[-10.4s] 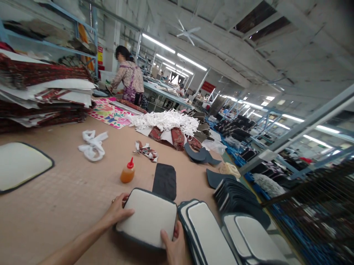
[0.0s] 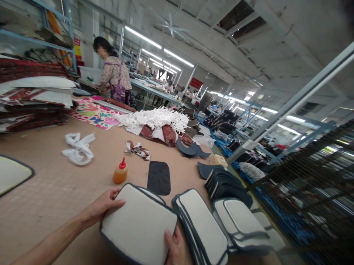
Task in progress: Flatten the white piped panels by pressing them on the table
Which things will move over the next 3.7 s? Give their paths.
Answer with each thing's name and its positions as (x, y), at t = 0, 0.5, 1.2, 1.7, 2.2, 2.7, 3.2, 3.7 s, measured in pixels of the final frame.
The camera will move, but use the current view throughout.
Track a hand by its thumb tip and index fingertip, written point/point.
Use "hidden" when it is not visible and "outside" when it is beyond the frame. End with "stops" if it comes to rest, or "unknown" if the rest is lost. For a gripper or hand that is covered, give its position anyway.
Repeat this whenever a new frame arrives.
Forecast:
white panel with dark piping: (139, 226) (138, 220) (136, 224) (149, 231) (145, 224) (149, 219) (148, 224) (153, 227)
left hand: (127, 201)/(129, 194) (130, 202)/(132, 191) (131, 201)/(133, 193) (134, 195)/(139, 190) (132, 203)/(136, 193) (124, 193)/(126, 186) (133, 214)/(139, 200) (137, 218)/(140, 205)
right hand: (170, 229)/(169, 219) (155, 227)/(158, 216) (159, 237)/(165, 217) (180, 241)/(186, 228) (169, 234)/(176, 222) (174, 233)/(173, 216) (168, 233)/(171, 221) (185, 229)/(187, 221)

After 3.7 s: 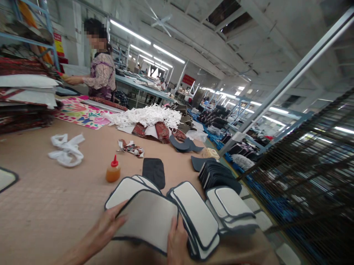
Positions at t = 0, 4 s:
white panel with dark piping: (145, 219) (197, 211)
white panel with dark piping: (123, 193) (134, 220)
left hand: (128, 212)/(132, 200) (123, 199)/(130, 190)
right hand: (176, 218)/(179, 211) (170, 216)/(171, 210)

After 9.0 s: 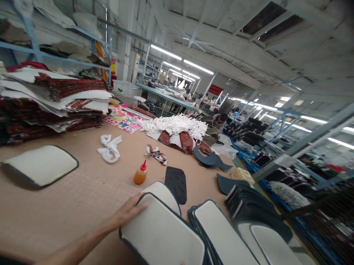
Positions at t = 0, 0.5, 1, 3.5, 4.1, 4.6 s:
white panel with dark piping: (161, 236) (170, 236) (164, 236) (118, 243) (115, 248) (118, 246)
left hand: (149, 204)/(153, 200) (147, 200)/(152, 209) (144, 221)/(150, 211) (94, 241)/(99, 232) (127, 264)/(141, 239) (98, 251)/(113, 219)

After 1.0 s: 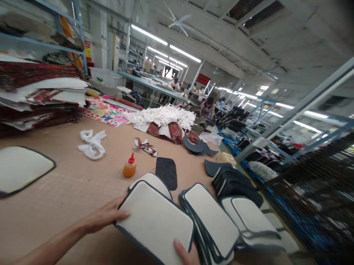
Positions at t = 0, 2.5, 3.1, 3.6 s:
white panel with dark piping: (155, 222) (109, 237) (107, 242) (110, 239)
left hand: (132, 213)/(139, 203) (81, 241)/(87, 231) (120, 254)/(133, 229) (88, 248)/(101, 216)
right hand: (179, 237)/(179, 229) (120, 244)/(132, 222) (124, 248)/(138, 226) unknown

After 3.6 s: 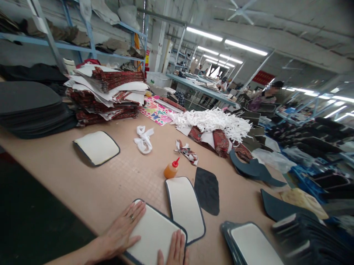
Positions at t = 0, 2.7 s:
white panel with dark piping: (152, 236) outside
left hand: (135, 232)/(148, 209) (207, 227)/(204, 207)

